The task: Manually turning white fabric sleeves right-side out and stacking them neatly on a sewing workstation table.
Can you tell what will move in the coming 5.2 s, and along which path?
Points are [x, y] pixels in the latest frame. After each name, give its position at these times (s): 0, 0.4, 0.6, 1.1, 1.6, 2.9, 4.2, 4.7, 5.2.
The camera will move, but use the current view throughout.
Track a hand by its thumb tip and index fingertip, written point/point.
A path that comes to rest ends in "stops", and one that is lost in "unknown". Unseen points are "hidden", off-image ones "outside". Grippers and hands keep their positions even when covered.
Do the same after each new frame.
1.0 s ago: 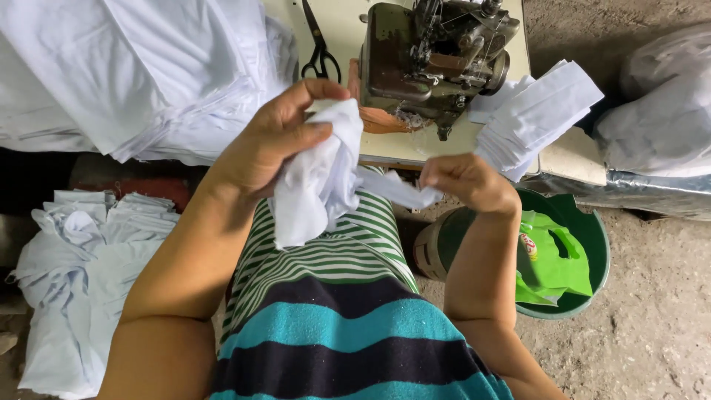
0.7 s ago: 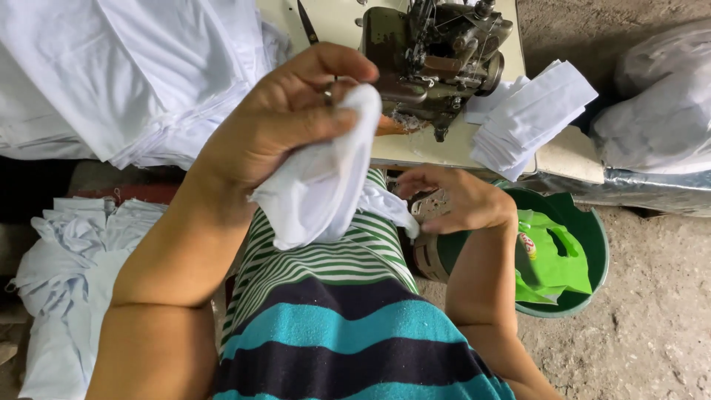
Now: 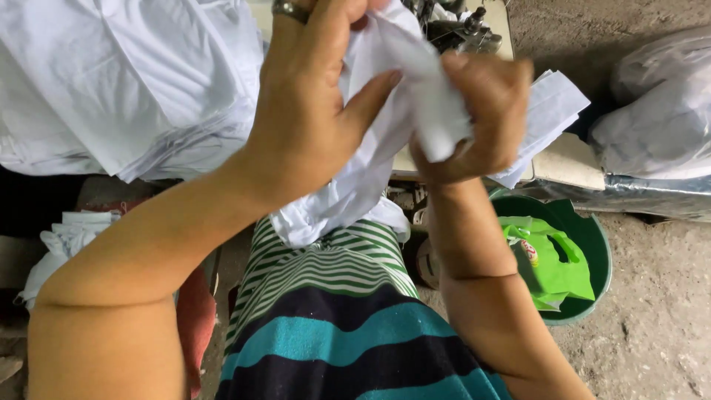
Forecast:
white fabric sleeve: [364, 139] [401, 113] [368, 165] [376, 144] [400, 153] [357, 162] [312, 121] [332, 122] [351, 123]
left hand: [392, 73]/[380, 7] [349, 42]/[343, 17] [370, 78]/[390, 88] [339, 16]/[340, 28] [391, 102]/[393, 92] [410, 107]/[396, 93] unknown
right hand: [422, 126]/[455, 64] [558, 24]/[557, 8] [546, 135]/[521, 132] [525, 75]/[518, 55] [480, 67]/[476, 70] [426, 99]/[422, 96] [371, 164]/[376, 157] [395, 160]/[402, 160] [366, 194]/[366, 186]

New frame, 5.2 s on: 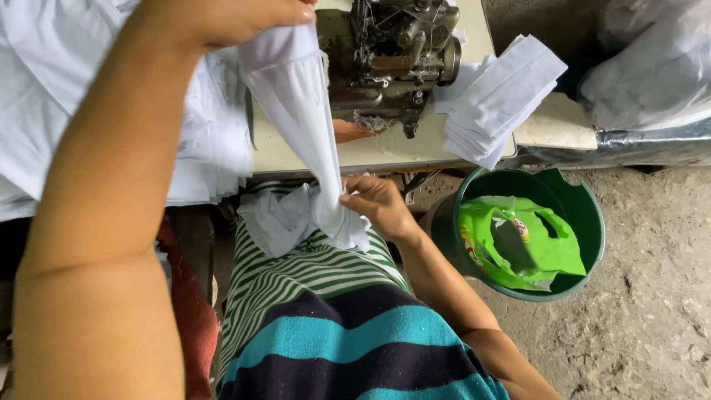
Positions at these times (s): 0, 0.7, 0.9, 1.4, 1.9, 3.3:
white fabric sleeve: [306, 122] [334, 183] [348, 176] [355, 168] [348, 165] [335, 129]
left hand: [319, 29]/[318, 29] [347, 107]/[351, 87] [353, 101]/[359, 84] [355, 96]/[363, 82] [363, 95]/[363, 91] [363, 94]/[340, 51]
right hand: [334, 196]/[334, 187] [355, 222]/[356, 219] [372, 215]/[372, 212] [380, 204]/[378, 204] [366, 198]/[367, 199] [366, 132]/[369, 139]

